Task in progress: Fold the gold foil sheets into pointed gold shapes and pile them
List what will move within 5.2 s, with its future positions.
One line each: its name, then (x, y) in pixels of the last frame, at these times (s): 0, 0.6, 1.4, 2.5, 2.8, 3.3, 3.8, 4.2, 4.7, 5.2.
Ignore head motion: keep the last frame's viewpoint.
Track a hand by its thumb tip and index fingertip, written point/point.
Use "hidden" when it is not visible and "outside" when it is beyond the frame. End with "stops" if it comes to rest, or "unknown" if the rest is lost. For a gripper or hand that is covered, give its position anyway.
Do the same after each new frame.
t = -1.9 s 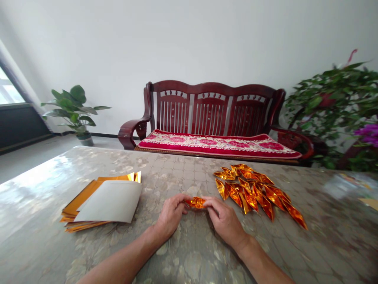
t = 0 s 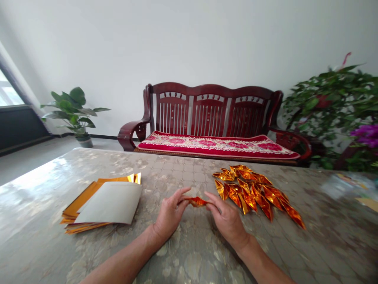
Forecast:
pointed folded gold foil piece: (197, 202) (197, 205) (209, 189) (280, 191) (274, 189) (273, 190) (276, 194) hidden hidden hidden
left hand: (188, 201)/(191, 191) (187, 205)/(192, 196) (181, 202)/(186, 190) (183, 204)/(189, 200) (182, 204)/(189, 200) (183, 204)/(189, 201) (183, 204)/(189, 201) (185, 201)/(191, 199) (180, 187)/(183, 185) (133, 190)/(133, 175)
right hand: (211, 202)/(204, 193) (212, 209)/(205, 205) (222, 196)/(218, 199) (292, 194)/(286, 191) (287, 194)/(280, 191) (286, 197)/(278, 193) (292, 200)/(280, 193) (262, 198)/(248, 197) (205, 233)/(203, 235) (210, 225)/(200, 231)

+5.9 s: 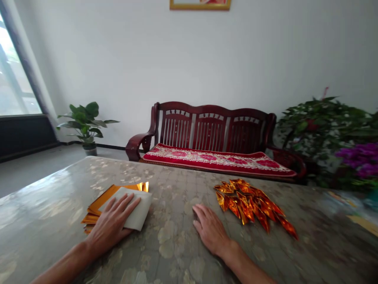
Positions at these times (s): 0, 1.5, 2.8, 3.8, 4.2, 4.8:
gold foil sheet with white back: hidden hidden (191, 199) (194, 200) (194, 200) (194, 208)
gold foil sheet with white back: hidden hidden (191, 198) (194, 198) (194, 196) (165, 184)
stack of gold and white foil sheets: (120, 207) (124, 196) (130, 197) stops
left hand: (131, 223)/(140, 200) (129, 215)/(137, 202) (187, 208)/(192, 212) (185, 207)/(183, 206) (183, 204)/(182, 205) (159, 191)/(164, 192)
right hand: (197, 222)/(193, 209) (214, 201)/(211, 195) (203, 216)/(198, 210) (204, 211)/(207, 216) (206, 206)/(208, 214) (214, 214)/(207, 215)

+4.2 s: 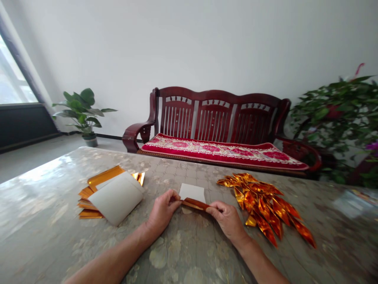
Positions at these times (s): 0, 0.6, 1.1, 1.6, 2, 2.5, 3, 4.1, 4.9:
gold foil sheet with white back: (193, 198) (192, 206) (193, 205) (193, 203) stops
gold foil sheet with white back: (193, 194) (160, 180) (153, 182) stops
left hand: (180, 202)/(179, 203) (153, 187)/(159, 187) (174, 210)/(183, 205) (190, 217)/(188, 221) (189, 211)/(186, 221) (185, 212)/(181, 217) stops
right hand: (207, 206)/(209, 214) (216, 214)/(208, 215) (208, 217)/(210, 222) (206, 220)/(206, 221) (209, 213)/(210, 221) (209, 213)/(211, 221) stops

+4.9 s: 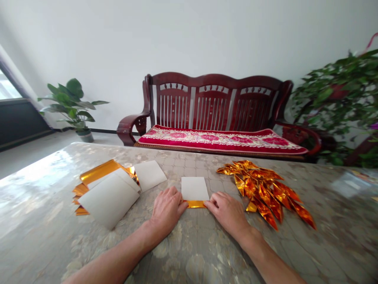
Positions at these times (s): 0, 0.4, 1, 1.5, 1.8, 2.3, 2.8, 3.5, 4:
left hand: (186, 202)/(180, 206) (186, 201)/(180, 206) (186, 202)/(180, 206) (185, 202)/(180, 205) (184, 202)/(187, 195) (191, 215)/(194, 212) (185, 218)/(188, 217) (179, 216)/(181, 217) (177, 198)/(177, 201)
right hand: (208, 200)/(214, 207) (207, 201)/(213, 207) (209, 201)/(213, 208) (209, 202)/(213, 207) (210, 202)/(211, 200) (205, 204)/(202, 206) (205, 208)/(199, 210) (216, 204)/(215, 213) (207, 206)/(204, 209)

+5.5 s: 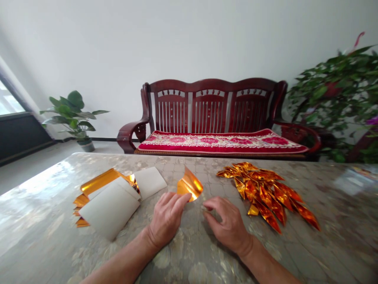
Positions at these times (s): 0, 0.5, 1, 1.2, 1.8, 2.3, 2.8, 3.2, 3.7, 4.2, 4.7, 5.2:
gold foil sheet with white back: (190, 186) (200, 194) (197, 195) (198, 196) (197, 199) stops
left hand: (181, 202)/(190, 196) (192, 208)/(192, 209) (190, 205)/(188, 210) (192, 207)/(189, 211) (190, 205)/(183, 211) (190, 203)/(182, 212) (191, 208)/(185, 213) (193, 208)/(189, 213) (190, 207)/(185, 212) (190, 207)/(182, 211) stops

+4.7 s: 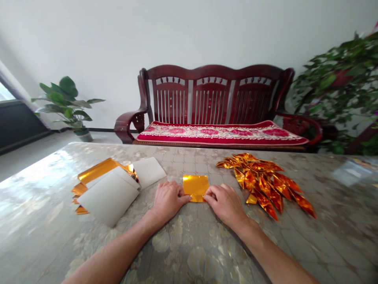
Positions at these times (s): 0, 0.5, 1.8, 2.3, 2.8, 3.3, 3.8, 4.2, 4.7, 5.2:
left hand: (189, 196)/(181, 199) (188, 195)/(182, 199) (195, 212)/(198, 208) (184, 212)/(187, 210) (191, 203)/(190, 203) (189, 203)/(188, 204) (186, 198)/(186, 201) (190, 193)/(188, 200) (198, 191)/(196, 194) (190, 197)/(191, 181)
right hand: (207, 195)/(209, 199) (207, 195)/(208, 198) (202, 196)/(206, 197) (212, 195)/(213, 196) (208, 197)/(207, 195) (207, 197)/(207, 200) (206, 193)/(206, 196) (209, 188)/(202, 182) (196, 201)/(191, 195) (215, 192)/(207, 191)

